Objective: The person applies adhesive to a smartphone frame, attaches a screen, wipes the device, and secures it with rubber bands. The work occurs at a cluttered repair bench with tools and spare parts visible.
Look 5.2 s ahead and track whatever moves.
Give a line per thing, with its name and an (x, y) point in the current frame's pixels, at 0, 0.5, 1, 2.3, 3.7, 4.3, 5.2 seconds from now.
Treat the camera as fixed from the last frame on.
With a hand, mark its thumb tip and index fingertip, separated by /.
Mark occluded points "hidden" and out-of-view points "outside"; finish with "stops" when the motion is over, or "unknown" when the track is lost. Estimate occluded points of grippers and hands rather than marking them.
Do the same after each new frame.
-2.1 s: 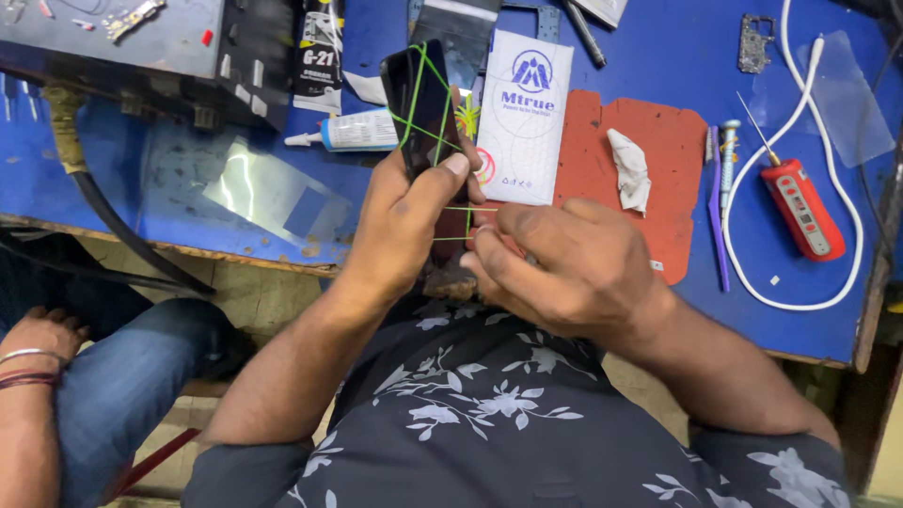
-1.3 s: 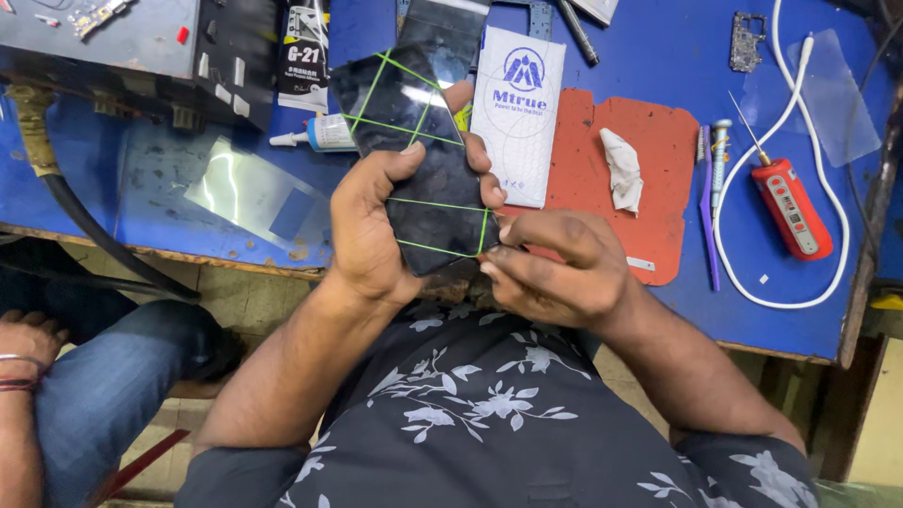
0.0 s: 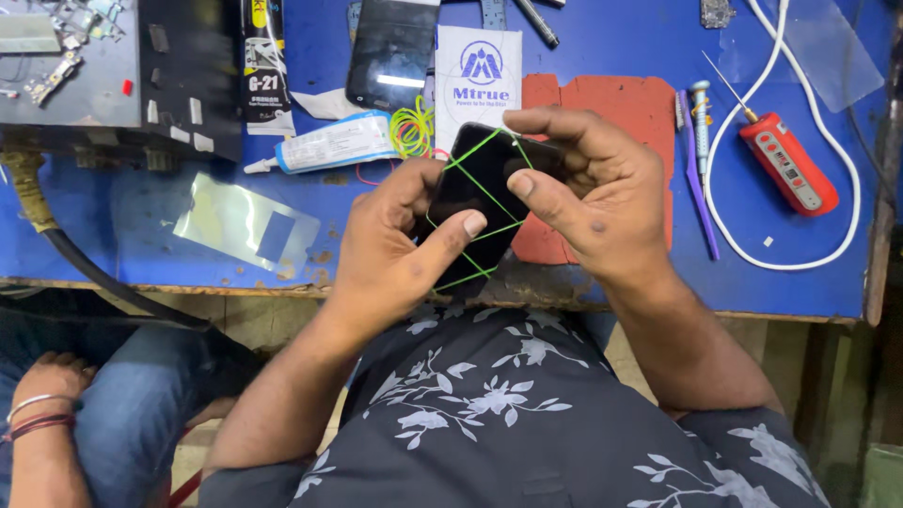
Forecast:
black smartphone: (477, 205) (478, 201) (482, 200) (269, 225) (401, 245) (444, 236) (344, 186)
green rubber band: (480, 167) (481, 153) (454, 203) (226, 228) (374, 227) (415, 236) (288, 144)
yellow-green rubber band: hidden hidden hidden (422, 215) (471, 199) (481, 230) (463, 206)
left hand: (475, 219)/(468, 182) (473, 209)/(465, 183) (469, 209)/(462, 184) (290, 202)/(286, 165) (429, 242)/(451, 203) (466, 234)/(446, 220) (181, 96)/(260, 92)
right hand: (520, 183)/(521, 126) (525, 174)/(531, 128) (523, 215)/(532, 181) (431, 245)/(426, 223) (491, 209)/(512, 191) (479, 281)/(487, 140) (660, 217)/(646, 245)

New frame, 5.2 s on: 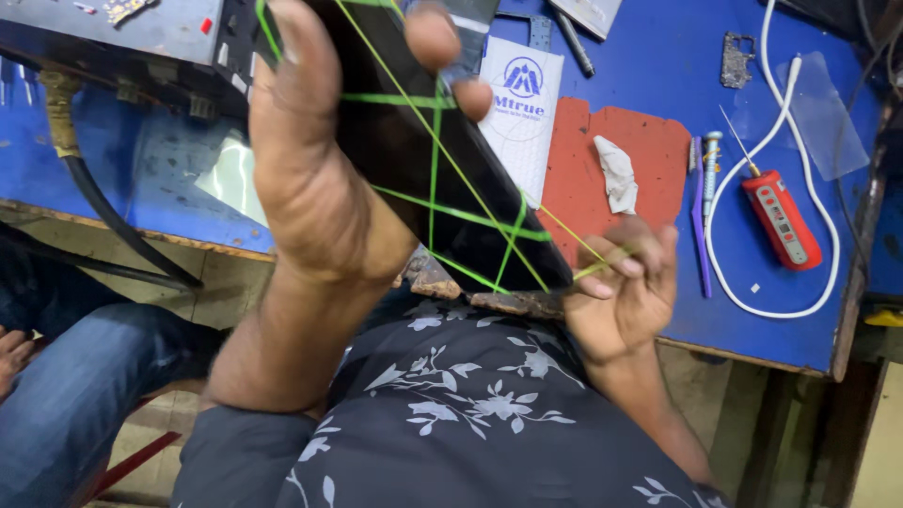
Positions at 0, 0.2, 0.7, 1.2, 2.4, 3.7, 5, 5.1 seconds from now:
black smartphone: (423, 148) (449, 148) (501, 214) (509, 238) (318, 163) (343, 90) (517, 220) (517, 220)
green rubber band: (381, 99) (407, 64) (483, 173) (497, 210) (297, 123) hidden (495, 222) (495, 222)
yellow-green rubber band: (487, 205) (473, 149) (545, 219) (540, 223) (297, 158) (337, 145) (515, 215) (515, 216)
yellow-green rubber band: hidden hidden hidden hidden (452, 171) (505, 237) (567, 220) (576, 213)
left hand: (299, 32)/(368, 45) (389, 80)/(418, 53) (519, 192)/(531, 153) (533, 224)/(550, 188) (364, 189)/(381, 155) (273, 65)/(309, 44) (518, 250)/(527, 202) (517, 250)/(527, 203)
right hand: (671, 238)/(656, 262) (573, 242)/(547, 178) (557, 228)/(549, 164) (555, 214)/(557, 176) (458, 197)/(455, 180) (564, 281)/(561, 301) (575, 211)/(568, 183) (580, 208)/(572, 180)

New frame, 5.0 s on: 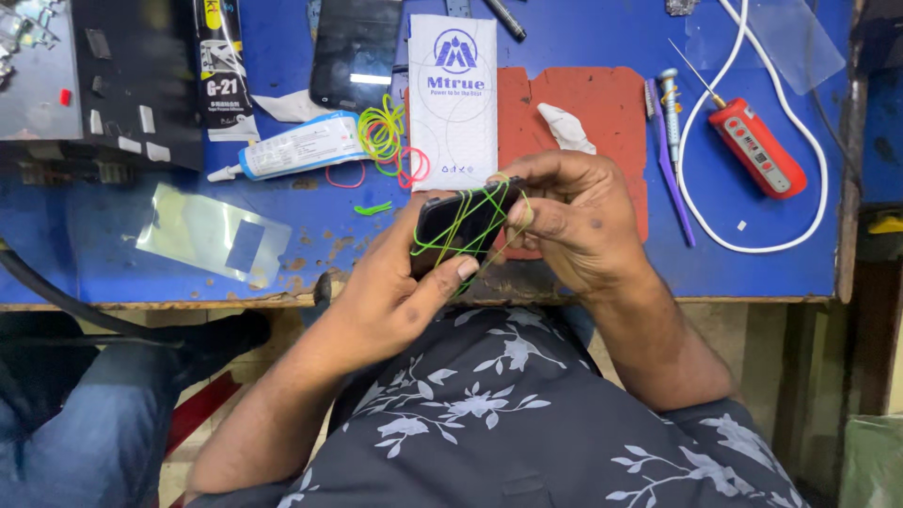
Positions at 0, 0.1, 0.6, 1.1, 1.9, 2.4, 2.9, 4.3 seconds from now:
black smartphone: (460, 230) (460, 231) (462, 239) (449, 205) outside hidden hidden hidden
green rubber band: (437, 237) (437, 238) (442, 228) (504, 183) hidden hidden hidden hidden
yellow-green rubber band: (457, 226) (457, 227) (457, 230) (443, 194) outside hidden hidden hidden
yellow-green rubber band: (514, 219) (522, 210) (488, 227) (457, 230) outside hidden hidden hidden
left hand: (466, 262)/(468, 208) (466, 262)/(466, 210) (469, 266)/(461, 211) (402, 215)/(413, 182) (346, 210)/(360, 216) (357, 216)/(362, 226) (354, 207)/(355, 208) (401, 79)/outside
right hand: (519, 209)/(508, 178) (524, 204)/(512, 175) (521, 212)/(525, 157) (500, 234)/(515, 151) outside outside unknown

